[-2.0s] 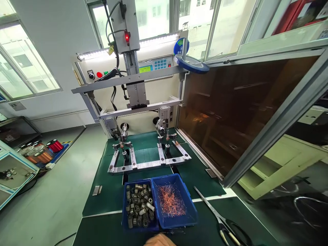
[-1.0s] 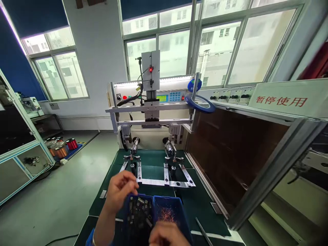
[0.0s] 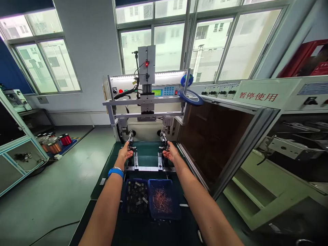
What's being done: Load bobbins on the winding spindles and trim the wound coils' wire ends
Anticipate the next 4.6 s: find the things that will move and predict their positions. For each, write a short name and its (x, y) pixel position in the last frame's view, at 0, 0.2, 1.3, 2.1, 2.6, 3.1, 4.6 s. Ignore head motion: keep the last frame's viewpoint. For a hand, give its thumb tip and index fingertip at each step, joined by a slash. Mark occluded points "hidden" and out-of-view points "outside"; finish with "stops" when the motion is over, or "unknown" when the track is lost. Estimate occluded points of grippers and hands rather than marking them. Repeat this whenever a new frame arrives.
copper-wound coil: (166, 148) (165, 148) (142, 244) stops
copper-wound coil: (130, 148) (129, 148) (119, 209) (135, 239) stops
bare metal bobbin: hidden hidden hidden hidden (150, 194) (160, 170) (169, 149)
bare metal bobbin: hidden hidden hidden hidden (130, 188) (129, 182) (127, 179)
left hand: (128, 142)/(130, 148) (128, 142)/(130, 148) (118, 206)/(124, 203) (128, 199)/(129, 197) (131, 187)/(132, 186) (126, 177)/(126, 174) (127, 179)/(127, 176)
right hand: (168, 142)/(165, 148) (168, 142)/(165, 147) outside/(149, 234) (145, 193)/(141, 189) (149, 196)/(153, 194) (155, 173)/(161, 171) (167, 150)/(168, 149)

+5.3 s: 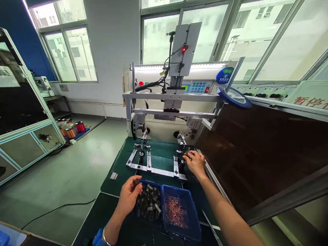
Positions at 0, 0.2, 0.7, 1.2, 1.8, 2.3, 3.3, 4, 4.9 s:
bare metal bobbin: (137, 182) (139, 182) (144, 141) (143, 143) (142, 145) hidden hidden hidden hidden
bare metal bobbin: hidden hidden hidden hidden hidden hidden (167, 200) (189, 164) (184, 153)
bare metal bobbin: hidden hidden hidden hidden hidden hidden (152, 191) (142, 144) (142, 146)
left hand: (140, 183)/(141, 177) (140, 185)/(141, 177) (142, 141)/(142, 140) (142, 145)/(142, 144) (142, 147)/(142, 146) (143, 156)/(142, 149) (147, 193)/(153, 191) (141, 146)/(141, 145) (141, 148)/(142, 147)
right hand: (185, 156)/(185, 155) (184, 156)/(185, 155) (185, 156)/(184, 155) (185, 156)/(184, 155) (185, 156)/(184, 156) (184, 162)/(185, 158) (170, 202)/(168, 202) (192, 168)/(189, 166) (184, 155)/(185, 155)

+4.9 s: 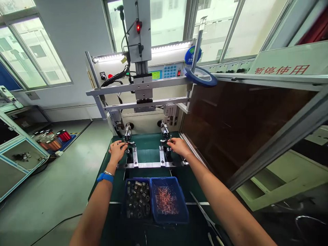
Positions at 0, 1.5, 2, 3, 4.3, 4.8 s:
copper-wound coil: outside outside (157, 245) (156, 216) (155, 212) (153, 214)
left hand: (126, 146)/(126, 145) (93, 234)/(89, 222) (144, 195)/(145, 187) (154, 213)/(152, 211) (155, 208)/(149, 204) (152, 207)/(150, 207)
right hand: (168, 143)/(169, 144) outside outside/(152, 239) (157, 205)/(155, 205) (158, 205)/(155, 206) (158, 213)/(153, 208)

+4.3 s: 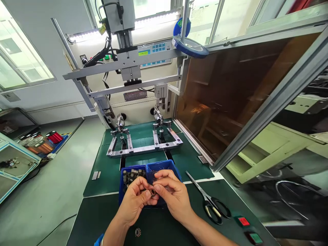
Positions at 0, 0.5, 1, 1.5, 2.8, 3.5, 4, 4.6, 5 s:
black and cream scissors: (208, 199) (208, 199) (208, 199) (208, 199) (208, 199) (204, 210) (185, 196) (187, 199) (187, 201)
copper-wound coil: (153, 193) (151, 196) (153, 199) (153, 200) (153, 200) (156, 195) (161, 193) stops
left hand: (151, 190)/(146, 188) (149, 189)/(147, 190) (152, 196)/(152, 189) (153, 194)/(158, 191) (155, 191)/(156, 197) (158, 186)/(158, 191) (167, 184)/(163, 188) (170, 185)/(166, 188) (171, 187)/(167, 190)
right hand: (155, 186)/(152, 188) (155, 194)/(150, 190) (155, 193)/(153, 196) (155, 191)/(154, 196) (207, 200)/(206, 198) (211, 222)/(192, 203) (188, 200)/(177, 193) (190, 203)/(181, 201) (195, 206)/(183, 202)

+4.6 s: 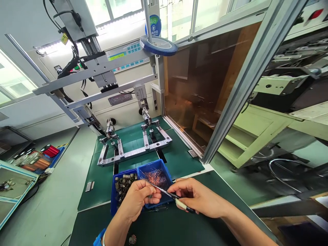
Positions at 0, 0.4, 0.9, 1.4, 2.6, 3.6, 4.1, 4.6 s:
black and cream scissors: (175, 198) (176, 201) (193, 208) (191, 213) (199, 192) stops
copper-wound coil: (150, 196) (150, 197) (126, 218) hidden hidden hidden hidden (100, 226)
copper-wound coil: (133, 239) (133, 239) (133, 239) (133, 239) (132, 211) (135, 194) (114, 189) (136, 202)
left hand: (157, 187)/(155, 191) (158, 189)/(157, 192) (128, 210)/(130, 219) (101, 222)/(103, 220) (125, 212)/(130, 196) (131, 195)/(131, 192) (111, 187)/(115, 184) (135, 199)/(133, 197)
right hand: (178, 203)/(170, 201) (181, 205)/(172, 203) (196, 215)/(189, 210) (191, 213)/(189, 213) (129, 221)/(125, 209) (141, 192)/(140, 193) (134, 197)/(132, 197) (138, 192)/(138, 196)

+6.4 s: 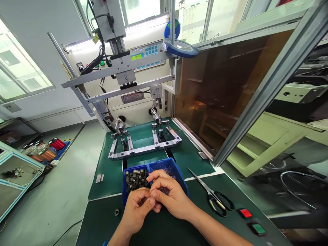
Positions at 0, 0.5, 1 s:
black and cream scissors: (211, 193) (212, 194) (217, 206)
copper-wound coil: (154, 202) (145, 193) (151, 191)
left hand: (155, 197)/(158, 204) (144, 187)/(147, 189) (150, 183)/(153, 186)
right hand: (152, 190)/(152, 192) (214, 199)/(214, 196) (217, 206)/(207, 193)

